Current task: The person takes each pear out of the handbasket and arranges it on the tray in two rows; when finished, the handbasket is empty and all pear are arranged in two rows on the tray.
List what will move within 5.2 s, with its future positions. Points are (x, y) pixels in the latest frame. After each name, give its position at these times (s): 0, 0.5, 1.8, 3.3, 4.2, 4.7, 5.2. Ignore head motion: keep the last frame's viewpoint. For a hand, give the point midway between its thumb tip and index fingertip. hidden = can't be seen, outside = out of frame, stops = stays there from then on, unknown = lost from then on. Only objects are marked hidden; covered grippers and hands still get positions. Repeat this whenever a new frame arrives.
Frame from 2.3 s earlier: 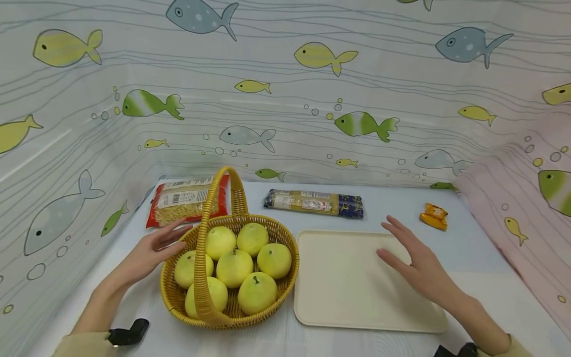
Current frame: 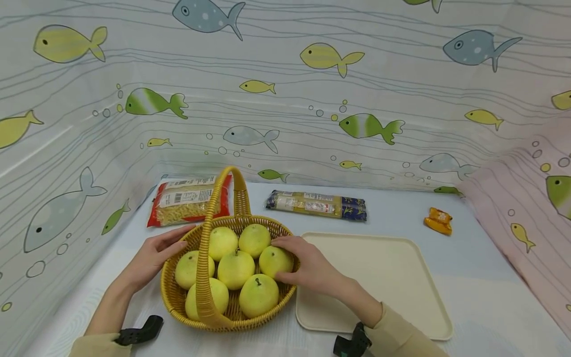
yellow-green pear: (276, 263) (276, 263) (276, 258) (305, 234) (313, 229) (314, 236) (313, 237)
right hand: (267, 261) (266, 262) (266, 260) (299, 235) (306, 228) (307, 234) (306, 236)

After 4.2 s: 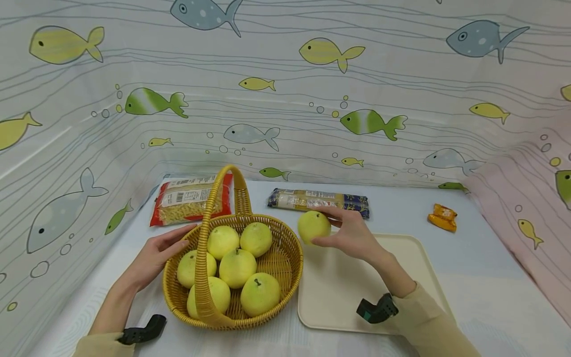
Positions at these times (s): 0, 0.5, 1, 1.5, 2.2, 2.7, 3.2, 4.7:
right hand: (307, 227) (308, 232) (308, 234) (307, 234) (307, 234) (307, 234) (310, 230) (290, 239)

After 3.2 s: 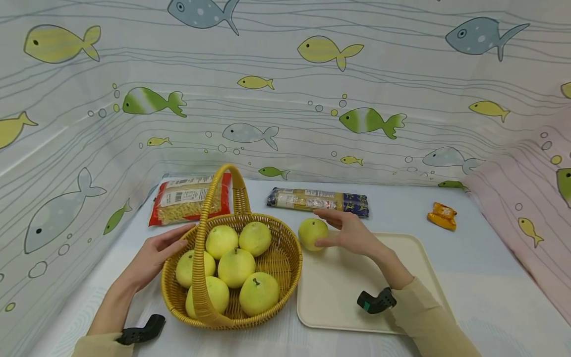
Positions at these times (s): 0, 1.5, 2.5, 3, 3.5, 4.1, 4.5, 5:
right hand: (309, 229) (289, 239) (253, 273) (248, 282) (249, 290) stops

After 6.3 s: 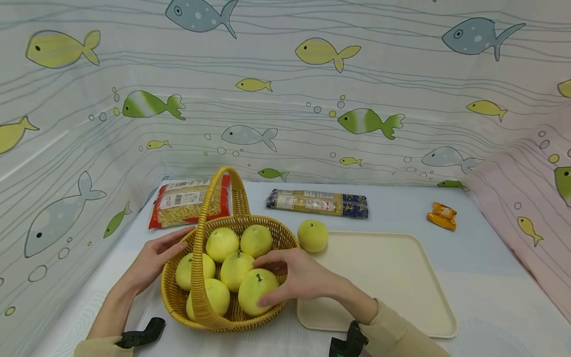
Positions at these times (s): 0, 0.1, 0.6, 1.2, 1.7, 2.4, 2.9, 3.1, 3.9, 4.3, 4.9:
yellow-green pear: (259, 292) (259, 291) (261, 290) (265, 287) (279, 273) (301, 251) (318, 238) (326, 233) (347, 222) (346, 231) (344, 238)
right hand: (249, 287) (250, 286) (251, 288) (255, 284) (269, 270) (293, 248) (312, 233) (319, 229) (341, 218) (339, 226) (337, 233)

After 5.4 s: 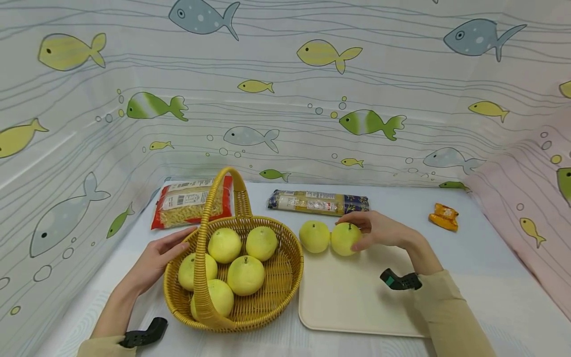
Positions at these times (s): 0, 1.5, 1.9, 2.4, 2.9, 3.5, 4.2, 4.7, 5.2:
right hand: (339, 237) (340, 235) (350, 211) (349, 199) (333, 206) (298, 220) (261, 226) (255, 230) (253, 233)

